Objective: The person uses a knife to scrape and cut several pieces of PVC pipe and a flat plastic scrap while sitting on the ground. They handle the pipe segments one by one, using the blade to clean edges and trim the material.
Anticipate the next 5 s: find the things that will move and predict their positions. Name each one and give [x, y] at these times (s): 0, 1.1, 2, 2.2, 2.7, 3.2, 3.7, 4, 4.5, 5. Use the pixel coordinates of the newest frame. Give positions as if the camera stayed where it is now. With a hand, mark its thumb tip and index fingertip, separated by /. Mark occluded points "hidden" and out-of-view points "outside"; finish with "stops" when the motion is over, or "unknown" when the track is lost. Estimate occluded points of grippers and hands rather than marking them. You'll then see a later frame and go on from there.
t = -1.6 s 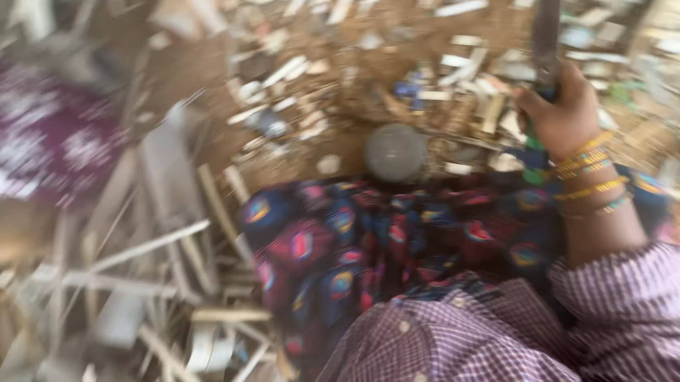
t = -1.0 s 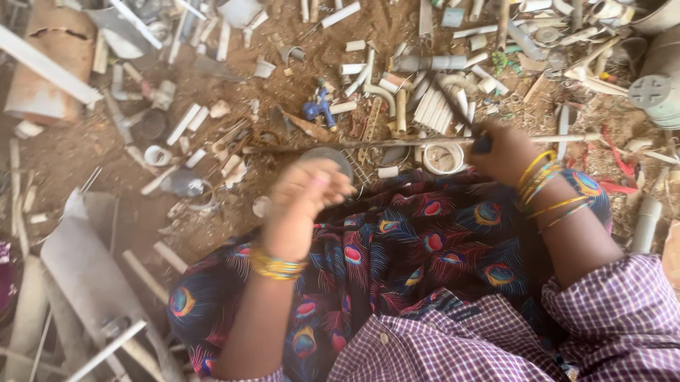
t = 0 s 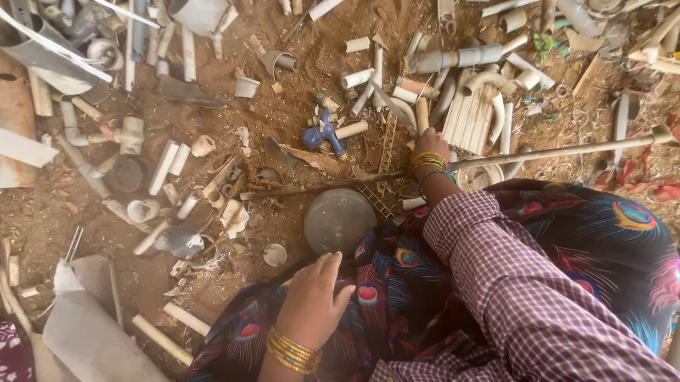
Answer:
knife with green and blue handle: [404, 119] [310, 240] [387, 198] [395, 195] [342, 255] [286, 318] [301, 300] [301, 306] [296, 292] [299, 306]
cream PVC pipe segment: [423, 120] [274, 255] [345, 257] [347, 254] [305, 260] [294, 260] [295, 265] [296, 262] [293, 262] [291, 258]
left hand: [352, 290]/[337, 253] [278, 272]/[290, 261] [307, 296]/[329, 273] [331, 311]/[322, 275] [303, 294]/[283, 283] [298, 300]/[277, 290] stops
right hand: [420, 143]/[429, 138] [314, 298]/[319, 280] [361, 219]/[375, 231] [366, 211]/[379, 226] [353, 259]/[358, 251] [337, 338]/[306, 305] [339, 326]/[312, 294] [337, 328]/[309, 295] [336, 325]/[309, 292] [333, 329]/[304, 296]

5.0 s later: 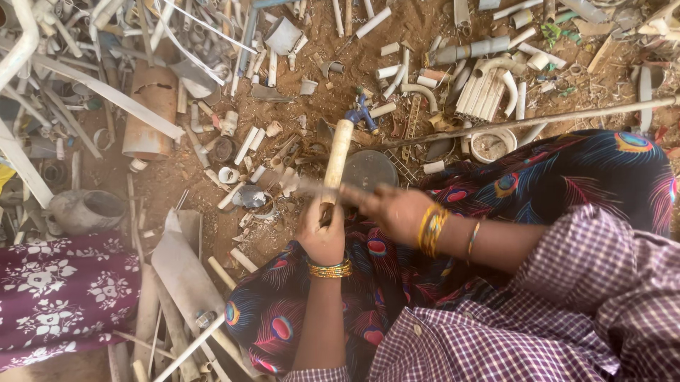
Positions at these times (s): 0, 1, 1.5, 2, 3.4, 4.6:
knife with green and blue handle: [340, 195] [344, 182] [350, 193] [357, 198] [386, 112] [348, 170]
left hand: [337, 200]/[323, 188] [332, 203]/[315, 188] [327, 203]/[313, 189] [322, 202]/[310, 189] [320, 202]/[322, 196] [338, 191]/[324, 177]
right hand: [367, 219]/[344, 187] [368, 210]/[350, 176] [371, 212]/[351, 182] [371, 207]/[353, 178] [387, 142]/[389, 133] [379, 197]/[360, 167]

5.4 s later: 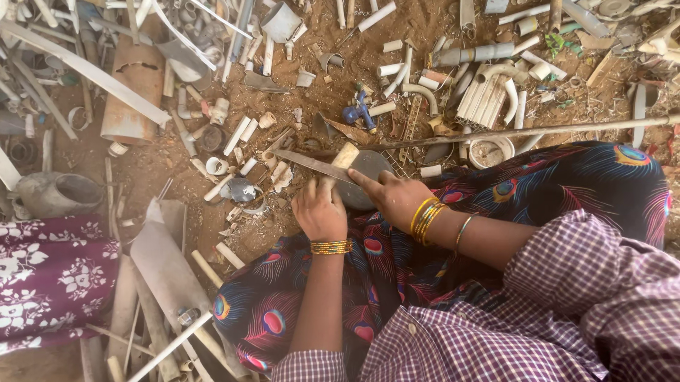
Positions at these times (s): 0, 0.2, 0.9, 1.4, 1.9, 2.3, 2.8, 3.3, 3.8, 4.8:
knife with green and blue handle: [340, 174] [349, 158] [342, 168] [345, 152] [341, 175] [342, 177] [347, 168] [356, 161] [355, 172] [351, 177]
cream PVC pipe segment: [336, 172] [334, 172] [332, 173] [332, 178] [337, 184] [334, 184] [336, 184] [338, 187] [336, 190] [333, 192]
left hand: [332, 184]/[325, 172] [332, 184]/[323, 170] [337, 181]/[328, 170] [339, 186]/[328, 171] [339, 186]/[334, 176] [339, 187]/[333, 175] [338, 187]/[335, 176] [338, 187]/[344, 180] [340, 189]/[345, 182] [331, 190]/[345, 187]
right hand: [380, 193]/[355, 158] [383, 190]/[355, 155] [379, 191]/[352, 160] [380, 187]/[354, 154] [381, 189]/[353, 158] [383, 192]/[353, 163] [379, 187]/[353, 156] [372, 180]/[364, 159] [373, 185]/[362, 165] [373, 185]/[360, 165]

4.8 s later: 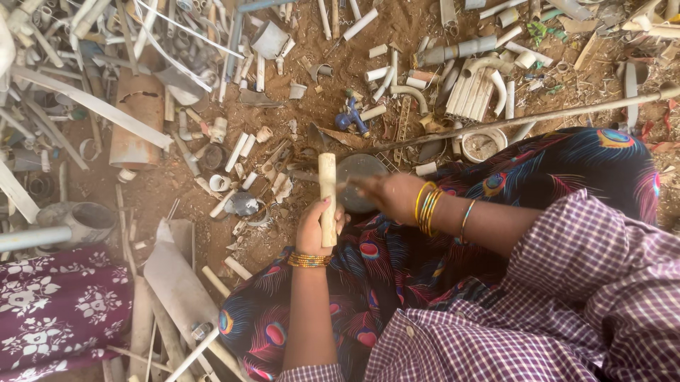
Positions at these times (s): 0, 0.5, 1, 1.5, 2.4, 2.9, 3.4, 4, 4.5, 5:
knife with green and blue handle: [342, 184] [342, 157] [345, 181] [342, 159] [349, 174] [342, 188] [342, 180] [336, 198] [353, 169] [352, 170]
cream PVC pipe segment: [327, 199] [328, 202] [329, 194] [327, 196] [300, 196] [309, 194] [308, 189] [310, 193] stops
left hand: [324, 198]/[339, 193] [326, 199]/[341, 188] [326, 192]/[334, 190] [328, 197]/[335, 187] [303, 193]/[294, 185] [307, 200]/[301, 187] [308, 198]/[305, 183] [311, 198]/[302, 185] [313, 200]/[302, 190] [306, 199]/[299, 185]
right hand: [364, 191]/[350, 172] [367, 182]/[355, 159] [366, 191]/[354, 172] [368, 183]/[357, 161] [365, 189]/[360, 175] [367, 208]/[351, 177] [369, 201]/[354, 172] [364, 203]/[353, 180] [364, 191]/[364, 181] [365, 190]/[358, 165]

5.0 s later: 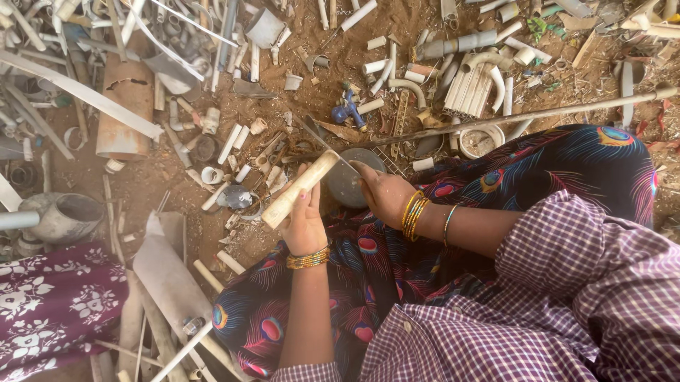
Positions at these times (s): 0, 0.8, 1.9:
right hand: [362, 184]/[355, 159] [360, 191]/[352, 168] [357, 193]/[350, 174]

